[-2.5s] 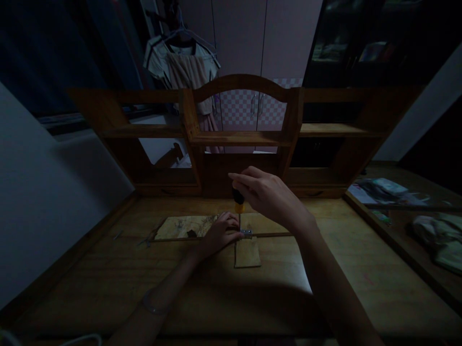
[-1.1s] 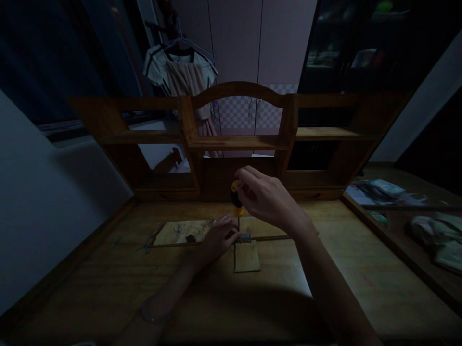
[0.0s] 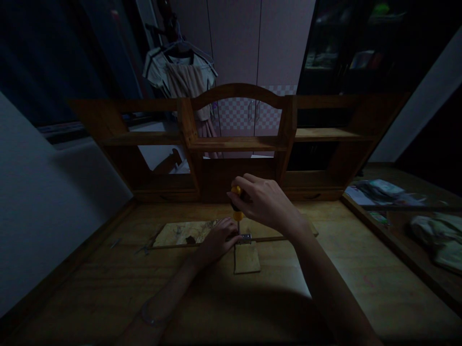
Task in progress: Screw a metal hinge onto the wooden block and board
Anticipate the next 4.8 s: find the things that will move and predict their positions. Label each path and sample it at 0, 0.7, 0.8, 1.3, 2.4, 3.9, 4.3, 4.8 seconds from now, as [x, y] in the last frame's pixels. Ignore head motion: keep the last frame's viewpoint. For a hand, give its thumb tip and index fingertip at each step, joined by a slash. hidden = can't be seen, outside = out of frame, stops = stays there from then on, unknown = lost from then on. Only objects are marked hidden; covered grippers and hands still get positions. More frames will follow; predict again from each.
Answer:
right hand: [231, 194]/[233, 190] [241, 196]/[225, 189] [243, 196]/[223, 187] [244, 192]/[233, 190] [243, 190]/[240, 188] [242, 190]/[240, 187] [238, 192]/[235, 185] [230, 197]/[241, 195]

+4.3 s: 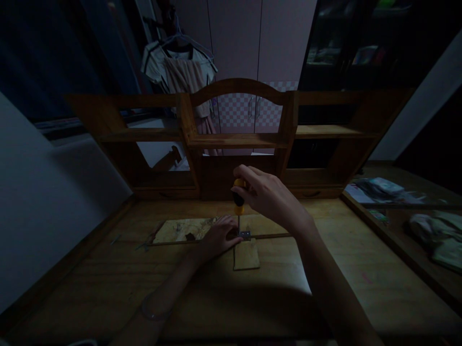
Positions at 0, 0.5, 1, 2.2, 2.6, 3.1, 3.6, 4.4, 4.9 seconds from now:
left hand: [242, 238]/[240, 231] [242, 239]/[237, 233] [243, 238]/[236, 234] [243, 238]/[237, 234] [243, 238]/[237, 234] [242, 238]/[238, 232] [242, 239]/[239, 232] [242, 240]/[239, 232] [223, 215]/[225, 221]
right hand: [238, 189]/[236, 182] [230, 194]/[241, 192] [232, 193]/[235, 187] [233, 190]/[231, 185] [233, 190]/[226, 186] [242, 190]/[227, 176] [242, 187]/[230, 182] stops

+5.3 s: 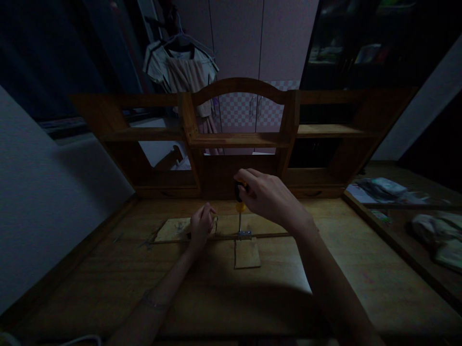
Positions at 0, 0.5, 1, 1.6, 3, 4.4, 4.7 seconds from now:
left hand: [209, 204]/[214, 213] [214, 209]/[217, 219] [216, 210]/[218, 221] [217, 210]/[218, 221] [215, 208]/[218, 215] [223, 220]/[227, 224] [233, 227]/[238, 227]

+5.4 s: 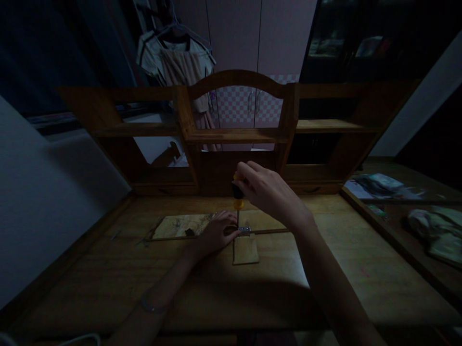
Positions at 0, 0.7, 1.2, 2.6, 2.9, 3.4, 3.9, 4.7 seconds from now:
right hand: [239, 182]/[239, 180] [242, 180]/[239, 182] [239, 182]/[239, 174] [242, 191]/[231, 182] [238, 191]/[231, 181] [230, 189]/[240, 181] stops

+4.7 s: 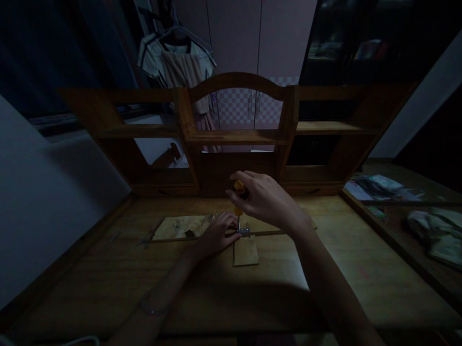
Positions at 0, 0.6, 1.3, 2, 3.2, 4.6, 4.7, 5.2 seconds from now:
right hand: [231, 192]/[233, 186] [230, 191]/[227, 181] [237, 187]/[234, 184] [240, 186]/[238, 183] [242, 184]/[239, 181] [243, 183]/[240, 180] [243, 183]/[241, 181] [243, 183]/[237, 176]

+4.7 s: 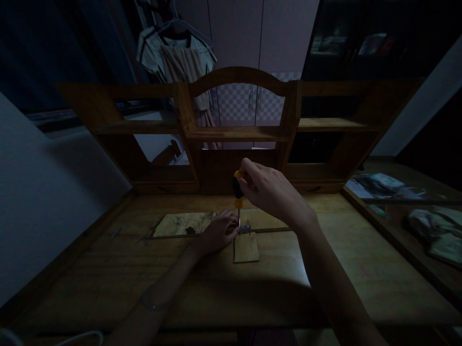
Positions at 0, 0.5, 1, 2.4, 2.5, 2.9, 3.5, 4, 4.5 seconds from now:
right hand: [244, 180]/[242, 178] [244, 180]/[238, 173] [241, 180]/[234, 175] [244, 178]/[238, 177] [241, 179]/[239, 178] [239, 180]/[236, 178] [242, 181]/[233, 178] stops

